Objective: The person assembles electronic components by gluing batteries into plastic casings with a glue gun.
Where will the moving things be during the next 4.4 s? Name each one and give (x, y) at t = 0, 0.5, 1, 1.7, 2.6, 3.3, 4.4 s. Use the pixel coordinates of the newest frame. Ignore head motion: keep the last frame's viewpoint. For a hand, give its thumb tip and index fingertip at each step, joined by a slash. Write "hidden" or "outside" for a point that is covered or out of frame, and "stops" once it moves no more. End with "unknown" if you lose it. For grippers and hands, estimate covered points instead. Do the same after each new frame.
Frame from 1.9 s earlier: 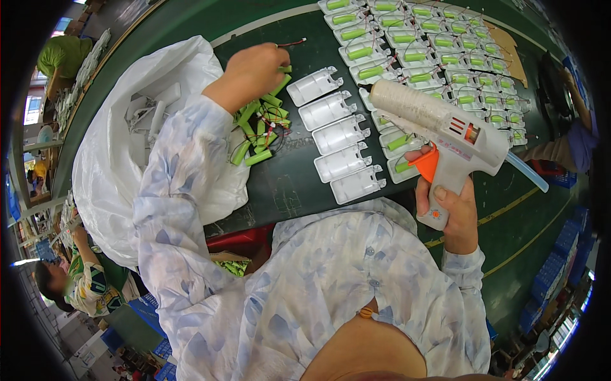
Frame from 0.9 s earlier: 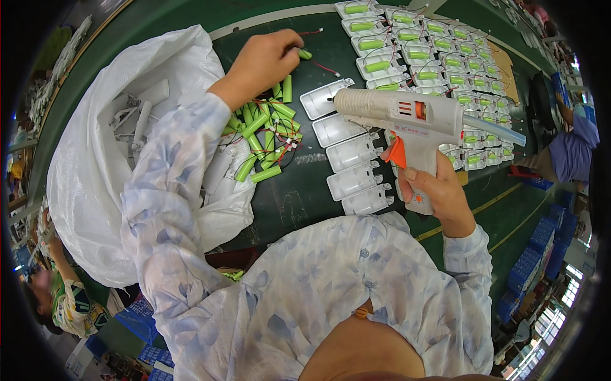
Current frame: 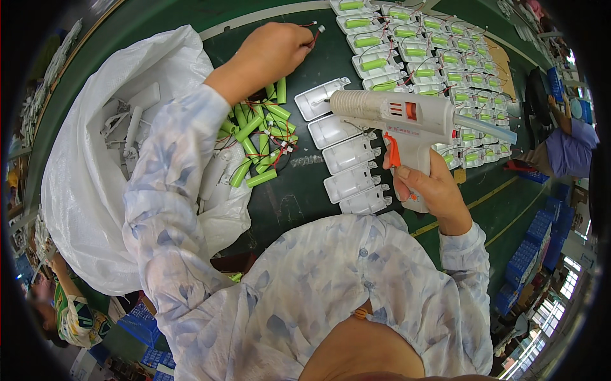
white hot glue gun: (406, 119) (414, 130) (414, 118) (421, 131) (419, 159) (420, 147) (422, 156)
green battery with wire: hidden (278, 34) hidden hidden (341, 126) (333, 125) (333, 125)
left hand: (304, 50)/(303, 48) (331, 91)/(332, 86) (302, 35)/(288, 29) (282, 30)/(279, 22) (342, 116)/(342, 111) (329, 64)/(331, 60) (291, 21)/(285, 18)
right hand: (400, 168)/(391, 160) (407, 180)/(394, 156) (407, 167)/(392, 149) (413, 180)/(400, 161) (412, 207)/(401, 191) (409, 196)/(396, 174) (417, 202)/(402, 183)

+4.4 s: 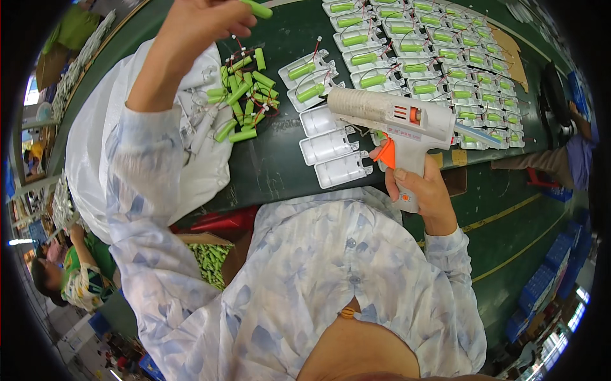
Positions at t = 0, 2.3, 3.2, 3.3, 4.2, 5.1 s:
white hot glue gun: (403, 122) (410, 145) (401, 153) (409, 156) (409, 178) (412, 175)
green battery with wire: (256, 9) (322, 118) stops
green battery with wire: hidden hidden (256, 169) (266, 175) (303, 156) (324, 144)
green battery with wire: hidden hidden (248, 144) (248, 144) (248, 144) (261, 141)
left hand: (255, 4)/(253, 3) (280, 146)/(280, 139) (263, 174)/(254, 162) (270, 181)/(264, 170) (300, 152)/(303, 147) (263, 165)/(267, 150)
right hand: (398, 171)/(383, 152) (399, 191)/(392, 168) (392, 199)/(383, 172) (400, 202)/(390, 174) (402, 220)/(395, 201) (402, 219)/(395, 190)

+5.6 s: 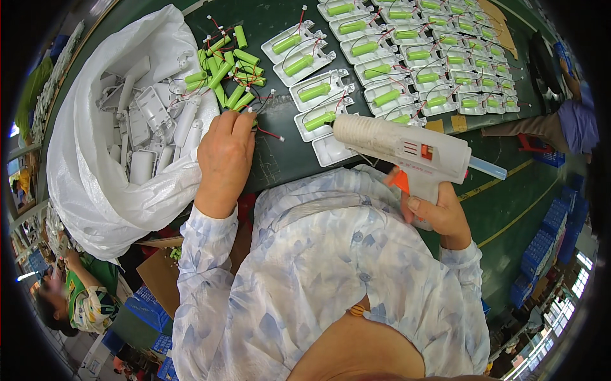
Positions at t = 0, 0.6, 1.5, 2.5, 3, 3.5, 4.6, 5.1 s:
white hot glue gun: (415, 155) (411, 177) (424, 184) (421, 180) (423, 149) (418, 123) (424, 116) (424, 117)
green battery with wire: (286, 44) (286, 44) (286, 44) (286, 44) (281, 12) outside stops
green battery with wire: (298, 66) (298, 66) (298, 66) (298, 66) (288, 32) outside outside outside
green battery with wire: (314, 91) (314, 91) (314, 91) (314, 91) (301, 53) (281, 8) (280, 2) (280, 2)
green battery with wire: (319, 121) (319, 121) (319, 121) (319, 121) (304, 79) (285, 27) (285, 20) (285, 20)
green battery with wire: (250, 127) (278, 149) (347, 146) (338, 142) (322, 101) (298, 47) (298, 38) (298, 38)
white plastic casing: (287, 44) (287, 44) (287, 44) (287, 44) (284, 12) outside outside outside
white plastic casing: (301, 66) (301, 66) (301, 66) (301, 66) (290, 31) outside outside outside
white plastic casing: (317, 91) (317, 91) (317, 91) (317, 91) (303, 53) (283, 9) (281, 3) (281, 3)
white plastic casing: (320, 122) (320, 122) (320, 122) (320, 122) (310, 78) (288, 26) (287, 20) (287, 20)
white plastic casing: (335, 150) (335, 150) (335, 150) (336, 142) (322, 101) (297, 47) (300, 39) (300, 39)
left hand: (248, 133)/(250, 120) (273, 134)/(274, 128) (338, 143)/(345, 131) (319, 167)/(316, 153) (301, 124)/(300, 113) (279, 68)/(277, 57) (155, 116)/(125, 104) (148, 122)/(128, 112)
right hand: (411, 201)/(398, 170) (413, 220)/(403, 189) (419, 225)/(411, 194) (415, 220)/(408, 200) (417, 197)/(403, 171) (414, 173)/(395, 143) (427, 166)/(397, 131) (426, 168)/(397, 132)

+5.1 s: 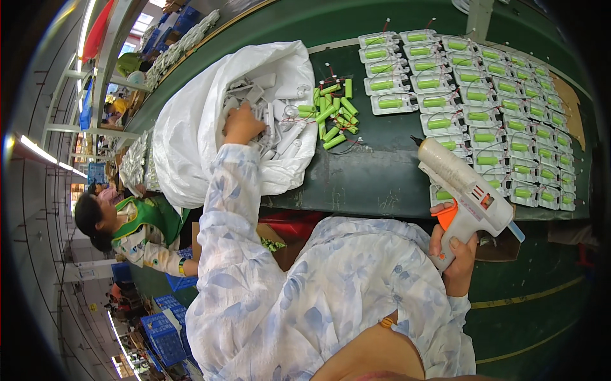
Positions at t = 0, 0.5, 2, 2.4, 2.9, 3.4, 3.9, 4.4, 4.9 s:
white hot glue gun: (470, 195) (479, 195) (485, 203) (484, 200) (482, 196) (481, 193) (479, 194) (480, 197) (478, 186)
white plastic casing: hidden (371, 146) (386, 144) (393, 130) (399, 121) (392, 125) stops
white plastic casing: hidden (375, 155) (394, 174) (405, 156) (411, 146) (396, 148) stops
white plastic casing: hidden (374, 162) (393, 199) (401, 183) (399, 174) (393, 168) stops
white plastic casing: hidden (361, 128) (345, 137) (345, 137) (345, 137) (357, 148) (329, 142) (393, 198) (399, 191)
left hand: (259, 125)/(245, 110) (347, 159)/(366, 144) (386, 196)/(383, 186) (400, 178)/(396, 165) (401, 169)/(400, 153) (356, 165)/(359, 142) (332, 155)/(335, 126) (372, 216)/(377, 209) (385, 209)/(387, 194)
right hand: (455, 240)/(445, 204) (461, 238)/(452, 204) (464, 244)/(458, 208) (461, 243)/(455, 209) (461, 240)/(454, 204) (460, 237)/(451, 203) (459, 238)/(452, 202) (458, 241)/(455, 203) (457, 233)/(451, 198)

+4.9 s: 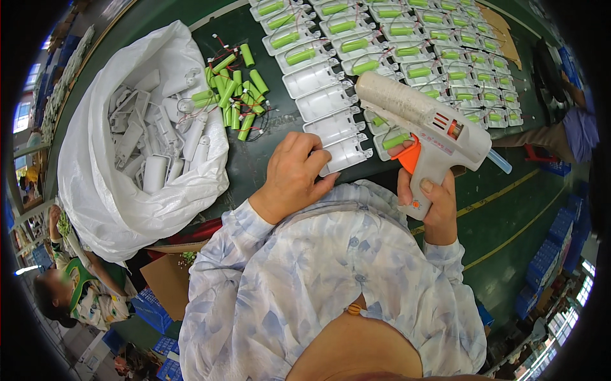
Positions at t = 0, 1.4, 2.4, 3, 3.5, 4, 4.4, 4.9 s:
white hot glue gun: (434, 127) (404, 105) (395, 101) (399, 108) (398, 99) (406, 101) (403, 106) (407, 109)
green battery with wire: (246, 127) (277, 155) hidden hidden (307, 81) stops
left hand: (330, 176)/(328, 160) (272, 160)/(269, 129) (296, 79)/(297, 72) (317, 75)/(319, 70) (265, 117)/(263, 108) (249, 117)/(247, 107) (243, 100)/(247, 90) (254, 96)/(260, 85)
right hand: (426, 183)/(404, 145) (406, 154)/(391, 128) (397, 149)/(383, 131) (399, 156)/(385, 134) (395, 145)/(380, 132) (404, 150)/(388, 129) (400, 154)/(384, 132) (402, 157)/(387, 132)

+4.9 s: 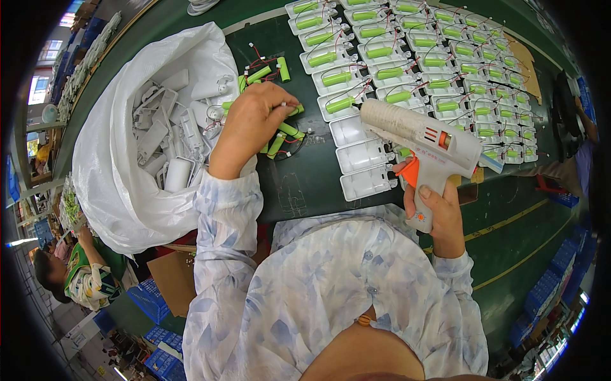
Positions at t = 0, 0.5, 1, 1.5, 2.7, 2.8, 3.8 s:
white hot glue gun: (432, 142) (430, 157) (425, 165) (427, 168) (434, 168) stops
green battery with wire: (294, 110) (299, 96) (302, 89) (297, 91) (350, 127) stops
left hand: (285, 110)/(292, 101) (299, 107)/(296, 86) (296, 97)/(304, 82) (297, 87)/(295, 81) (292, 141)/(292, 135) (289, 142)/(289, 136) (286, 128)/(292, 116)
right hand: (422, 188)/(410, 162) (423, 203)/(414, 178) (419, 210)/(412, 187) (423, 210)/(412, 184) (424, 207)/(415, 184) (424, 209)/(416, 186) (433, 215)/(419, 187)

